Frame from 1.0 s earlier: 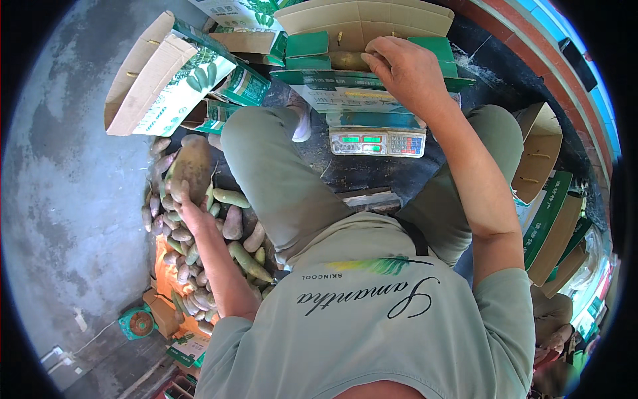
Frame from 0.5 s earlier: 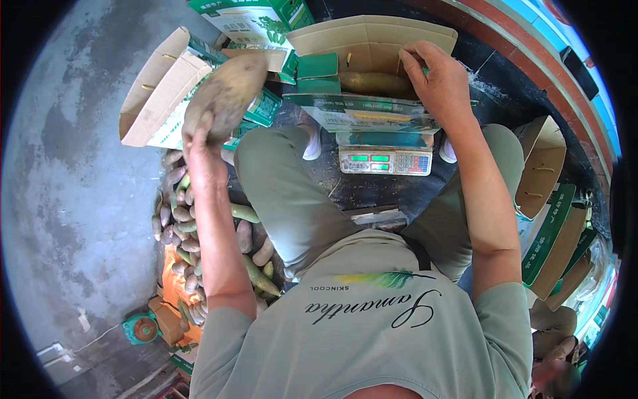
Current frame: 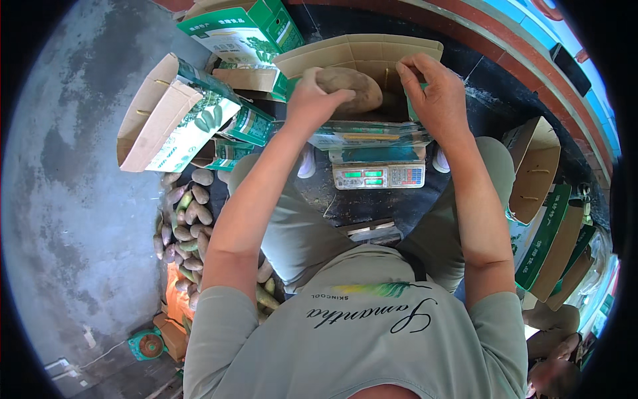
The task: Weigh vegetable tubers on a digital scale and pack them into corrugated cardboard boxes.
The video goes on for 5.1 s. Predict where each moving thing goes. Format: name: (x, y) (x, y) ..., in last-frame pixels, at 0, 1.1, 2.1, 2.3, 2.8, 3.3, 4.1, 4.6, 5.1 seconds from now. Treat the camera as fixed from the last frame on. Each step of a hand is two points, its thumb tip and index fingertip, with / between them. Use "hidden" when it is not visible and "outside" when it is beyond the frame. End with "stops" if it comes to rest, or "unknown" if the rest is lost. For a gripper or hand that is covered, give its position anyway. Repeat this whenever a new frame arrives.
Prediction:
large brown tuber: (349, 90) (355, 105) (355, 105) (355, 105) (355, 105) (372, 116) (478, 275) hidden hidden
open green and white cardboard box: (367, 94) (367, 94) (367, 94) (367, 94) (361, 97) (376, 110) (488, 274) (478, 286) (478, 286)
left hand: (352, 94)/(323, 71) (266, 111)/(263, 104) (288, 107)/(286, 103) (295, 119)/(289, 110) (316, 130)/(311, 121) (342, 143)/(337, 143) (466, 264)/(464, 263) (356, 136)/(355, 131) (283, 125)/(283, 125)
right hand: (404, 70)/(408, 66) (388, 81)/(394, 77) (437, 88)/(442, 85) (440, 86)/(445, 84) (389, 47)/(391, 33) (419, 65)/(425, 63) (530, 286)/(535, 285) (535, 221)/(538, 220) (501, 186)/(512, 184)

